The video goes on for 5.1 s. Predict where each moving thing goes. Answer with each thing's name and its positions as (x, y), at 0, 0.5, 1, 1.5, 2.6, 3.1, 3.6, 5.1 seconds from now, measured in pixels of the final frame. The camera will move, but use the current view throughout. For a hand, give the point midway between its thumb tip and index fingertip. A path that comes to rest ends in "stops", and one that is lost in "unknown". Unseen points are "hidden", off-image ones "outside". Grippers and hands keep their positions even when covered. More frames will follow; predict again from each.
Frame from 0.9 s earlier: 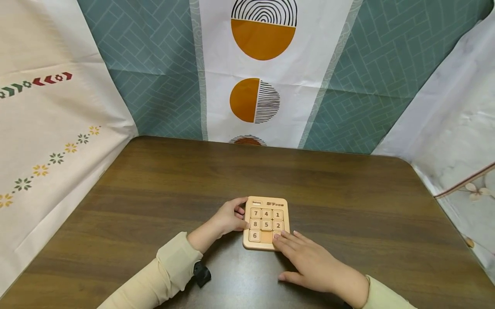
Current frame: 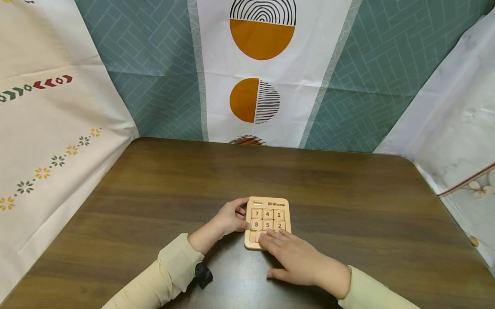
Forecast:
wooden number 4 tile: (268, 214) (268, 214) (268, 214) (268, 214) (268, 214) (267, 214) (257, 215) (257, 213)
wooden number 7 tile: (257, 214) (257, 214) (257, 214) (257, 214) (257, 225) stops
wooden number 8 tile: (257, 224) (257, 224) (256, 227) (256, 237) stops
right hand: (261, 257) (264, 255) (253, 251) (254, 259) (255, 242) (259, 232) (254, 233) (275, 244)

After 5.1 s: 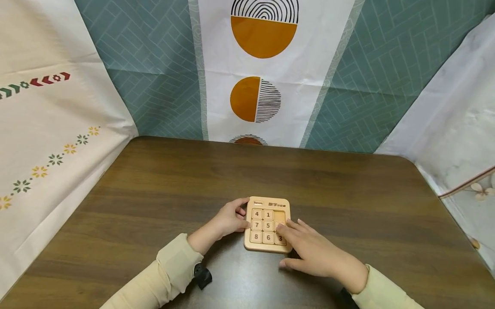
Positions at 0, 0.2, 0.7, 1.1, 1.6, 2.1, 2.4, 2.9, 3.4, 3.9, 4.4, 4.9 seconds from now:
wooden number 2 tile: (280, 228) (280, 227) (280, 216) stops
wooden number 3 tile: (280, 239) (280, 239) (280, 239) (280, 238) (279, 226) stops
wooden number 6 tile: (268, 238) (268, 238) (268, 238) (268, 238) (268, 238) (268, 237) (280, 238) hidden hidden hidden hidden hidden
wooden number 7 tile: (257, 225) (257, 225) (257, 225) (257, 225) (257, 225) (257, 225) (257, 225) (257, 225) (257, 225) (257, 225) (256, 229) (256, 237)
wooden number 8 tile: (256, 237) (256, 237) (256, 237) (256, 237) (256, 237) (256, 237) (256, 237) (257, 237) (264, 237) stops
right hand: (276, 245) (275, 241) (275, 236) (275, 256) (271, 245) (265, 259) (274, 259) (259, 260) (262, 261) (264, 255) (256, 256) (255, 261)

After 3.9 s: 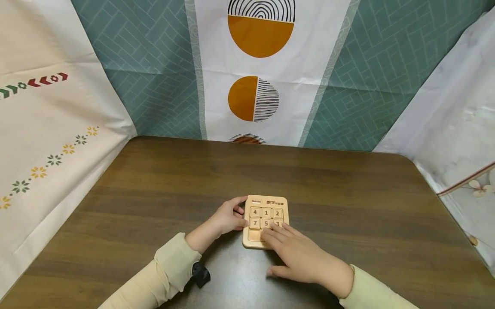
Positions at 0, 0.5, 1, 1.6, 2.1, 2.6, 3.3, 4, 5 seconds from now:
wooden number 1 tile: (266, 213) (266, 213) (266, 213) (266, 213) (266, 213) (265, 213) (255, 212) stops
wooden number 2 tile: (278, 213) (278, 213) (278, 213) (278, 213) (278, 213) (278, 213) (278, 213) (276, 213) (266, 212)
wooden number 4 tile: (255, 212) (255, 212) (255, 212) (254, 212) (254, 223) stops
wooden number 7 tile: (255, 223) (254, 228) (254, 236) stops
right hand: (262, 253) (254, 254) (253, 259) (253, 235) (253, 249) (263, 229) (254, 230) (270, 228) (277, 239)

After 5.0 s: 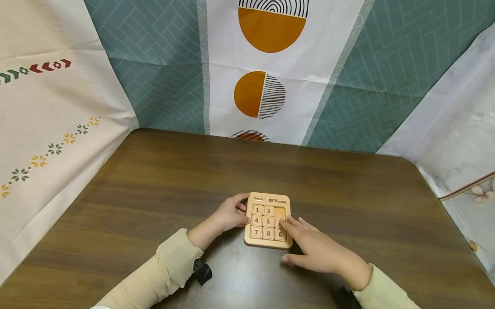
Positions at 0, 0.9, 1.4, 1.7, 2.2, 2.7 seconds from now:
wooden number 3 tile: (280, 223) (281, 213) (281, 216) (281, 211) stops
right hand: (280, 238) (274, 227) (274, 236) (274, 232) (277, 252) unknown

